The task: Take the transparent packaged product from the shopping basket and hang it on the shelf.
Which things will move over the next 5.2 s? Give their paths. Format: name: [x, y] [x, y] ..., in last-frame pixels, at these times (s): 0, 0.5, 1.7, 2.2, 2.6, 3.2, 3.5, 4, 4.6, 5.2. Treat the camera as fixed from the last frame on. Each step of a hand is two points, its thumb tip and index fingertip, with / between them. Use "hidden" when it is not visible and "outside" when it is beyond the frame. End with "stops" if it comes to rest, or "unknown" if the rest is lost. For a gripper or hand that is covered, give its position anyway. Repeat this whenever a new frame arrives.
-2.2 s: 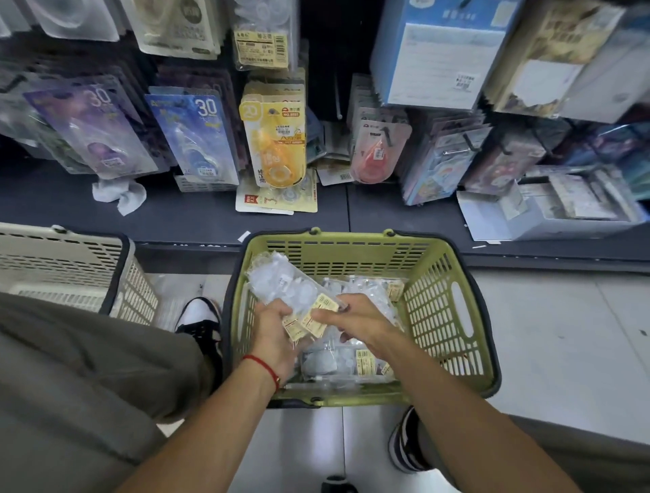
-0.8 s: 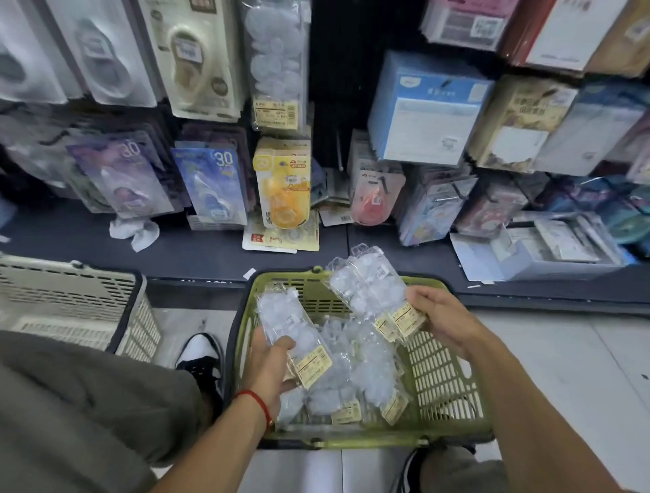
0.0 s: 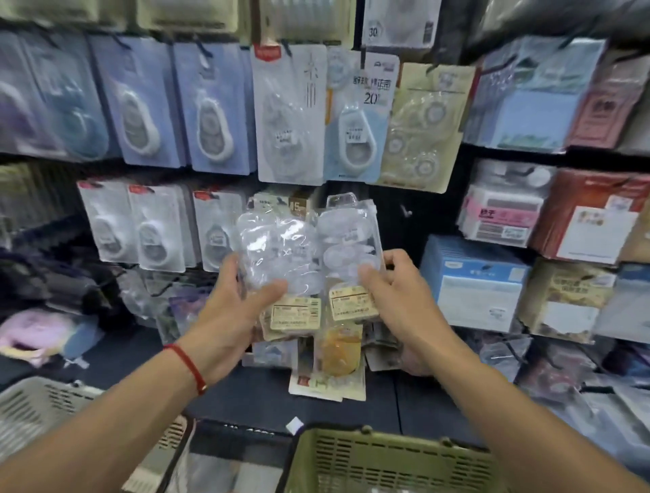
clear correction tape packs: [278, 269] [245, 245] [355, 258] [348, 259] [373, 269] [353, 267] [374, 279] [415, 267] [397, 240] [389, 236]
clear correction tape pack: [349, 259] [349, 265] hidden hidden hidden hidden hidden [333, 252] stops
clear correction tape pack: hidden hidden hidden hidden [386, 279] [412, 268] [405, 234] hidden hidden hidden
left hand: [286, 282]/[255, 242] [258, 264]/[225, 238] [359, 284]/[334, 248] [357, 283]/[329, 248] [374, 284]/[359, 273] [347, 282]/[345, 268] [362, 294]/[367, 271] [376, 313]/[370, 267] [351, 292]/[359, 252] [329, 315]/[353, 266]
right hand: [358, 262]/[365, 268] [360, 260]/[360, 268] [426, 273]/[418, 268] [419, 278]/[426, 258] [401, 297]/[399, 309] [430, 280]/[419, 286] [403, 301]/[401, 293] [425, 289]/[415, 297] [402, 290]/[397, 258] [389, 296]/[381, 265]

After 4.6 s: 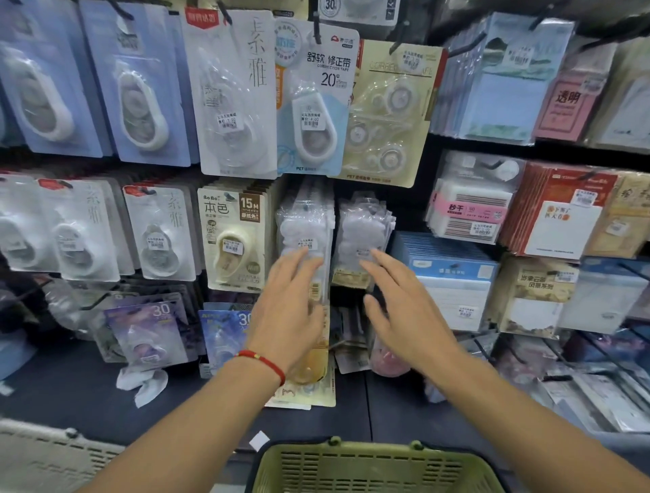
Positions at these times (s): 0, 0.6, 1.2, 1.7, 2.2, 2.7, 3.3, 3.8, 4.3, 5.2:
clear correction tape packs: [361, 242] [354, 235] [358, 284] [358, 284] [358, 284] [358, 284] [358, 284] [358, 284] [358, 284] hidden
clear correction tape packs: hidden hidden outside outside outside outside outside outside outside [329, 299]
clear correction tape pack: hidden hidden hidden hidden hidden hidden hidden outside outside [388, 287]
left hand: [313, 299]/[322, 254] [290, 324]/[316, 269] outside outside outside outside outside outside outside [340, 283]/[308, 252]
right hand: [369, 295]/[363, 259] [357, 298]/[348, 265] outside outside outside outside outside outside outside [388, 286]/[396, 278]

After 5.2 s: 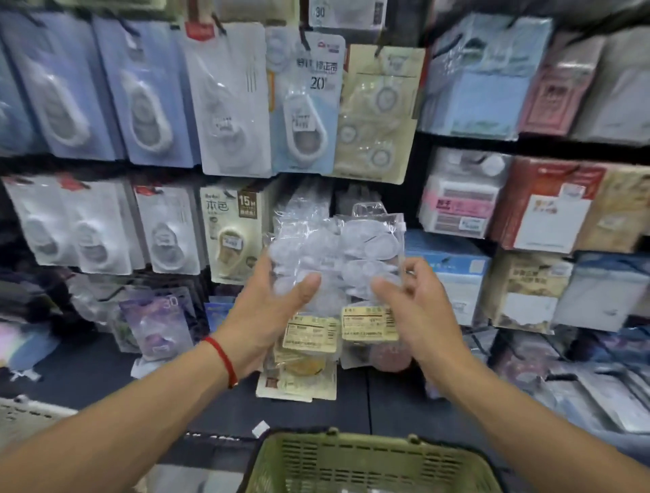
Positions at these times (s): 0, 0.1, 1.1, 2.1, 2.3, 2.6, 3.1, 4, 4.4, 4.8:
clear correction tape packs: [307, 285] [296, 283] [294, 285] [282, 290] [295, 299] [284, 284] [281, 282] [358, 268] stops
clear correction tape pack: [370, 276] [381, 275] [351, 226] hidden hidden hidden hidden hidden hidden hidden
clear correction tape pack: hidden hidden [303, 279] [342, 239] [342, 239] hidden hidden hidden hidden hidden
clear correction tape pack: hidden hidden hidden hidden hidden [345, 283] [361, 266] hidden hidden hidden
left hand: [324, 273]/[299, 245] [307, 273]/[285, 241] [307, 271]/[285, 249] [284, 261]/[276, 246] [308, 274]/[286, 260] [294, 271]/[276, 258] [288, 283]/[273, 257] [323, 318]/[329, 270] [329, 319]/[334, 268] [328, 318]/[335, 271]
right hand: [372, 277]/[381, 269] [384, 273]/[391, 264] [319, 308]/[322, 303] [367, 291]/[384, 268] [319, 324]/[325, 330] [361, 292]/[362, 303] [376, 276]/[371, 286] [374, 290]/[371, 300] [379, 285]/[373, 296] [377, 288]/[376, 288]

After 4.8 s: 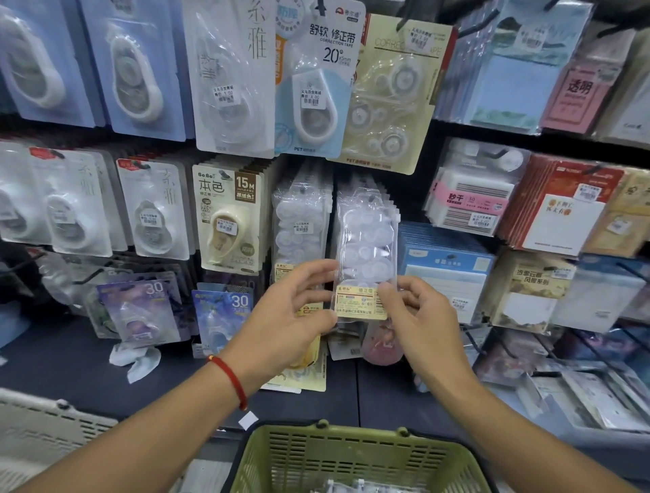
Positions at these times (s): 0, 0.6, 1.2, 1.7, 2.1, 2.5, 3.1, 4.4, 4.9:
clear correction tape packs: [366, 259] [356, 217] stops
clear correction tape packs: hidden hidden outside outside outside outside outside outside [281, 356]
clear correction tape pack: hidden hidden hidden hidden hidden hidden hidden [391, 484] [341, 341]
left hand: [331, 314]/[342, 265] [291, 301]/[309, 238] [280, 350]/[306, 317] outside outside outside outside outside/[262, 479] [322, 376]/[274, 322]
right hand: [383, 284]/[380, 283] [354, 273]/[342, 223] [363, 364]/[357, 359] outside outside outside outside outside/[388, 478] [356, 350]/[344, 345]

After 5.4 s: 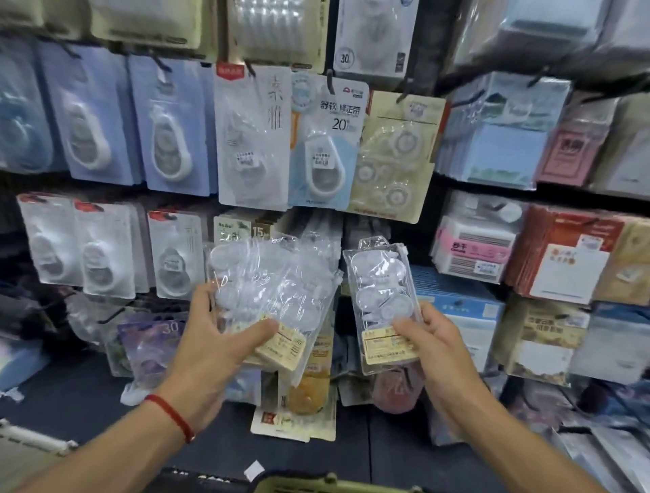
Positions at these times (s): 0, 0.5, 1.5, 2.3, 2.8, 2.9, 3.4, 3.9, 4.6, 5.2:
clear correction tape packs: [269, 300] [272, 303] [286, 320] [281, 318] [295, 334] [295, 331] [281, 326] [286, 334] [274, 318] [340, 330]
clear correction tape pack: [383, 303] [392, 309] [387, 315] [379, 305] [367, 261] [367, 261] hidden hidden hidden hidden
clear correction tape pack: hidden hidden hidden hidden [319, 340] [327, 338] [381, 308] [367, 275] hidden hidden
clear correction tape pack: hidden hidden hidden hidden hidden hidden hidden [311, 343] [372, 308] [369, 256]
left hand: [278, 333]/[231, 284] [274, 331]/[238, 279] [289, 321]/[270, 295] [284, 317]/[266, 297] [306, 337]/[285, 307] [310, 334]/[288, 307] [285, 320]/[269, 301] [302, 332]/[282, 303] [294, 329]/[273, 297] [322, 353]/[312, 302]
right hand: [394, 320]/[385, 311] [402, 320]/[391, 314] [387, 316]/[387, 300] [386, 305]/[382, 295] [338, 340]/[339, 351] [347, 331]/[345, 342] [403, 292]/[395, 299] [340, 345]/[338, 344] [397, 302]/[388, 305] [361, 329]/[358, 332]

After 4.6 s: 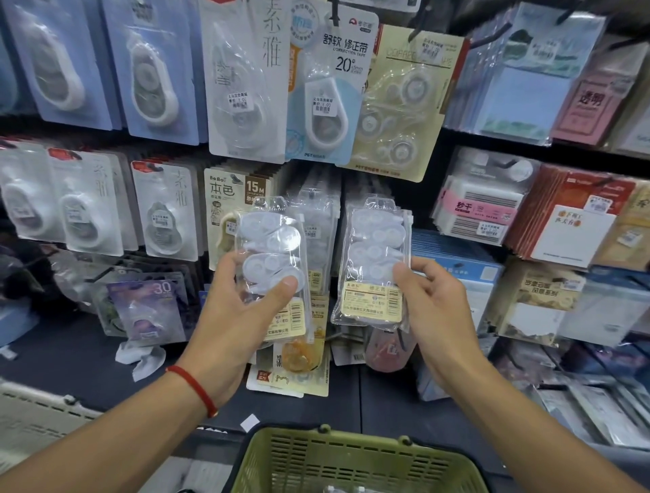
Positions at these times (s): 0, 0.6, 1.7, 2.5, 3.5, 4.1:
clear correction tape packs: [272, 272] [340, 287] [367, 242] [363, 231] stops
clear correction tape pack: [373, 266] [372, 212] hidden hidden hidden hidden
left hand: [293, 284]/[270, 253] [321, 310]/[310, 259] [302, 298]/[322, 245] [279, 340]/[306, 315] outside/[262, 491] outside
right hand: [399, 260]/[390, 263] [361, 287]/[357, 290] [360, 302]/[358, 249] [366, 345]/[358, 335] outside outside

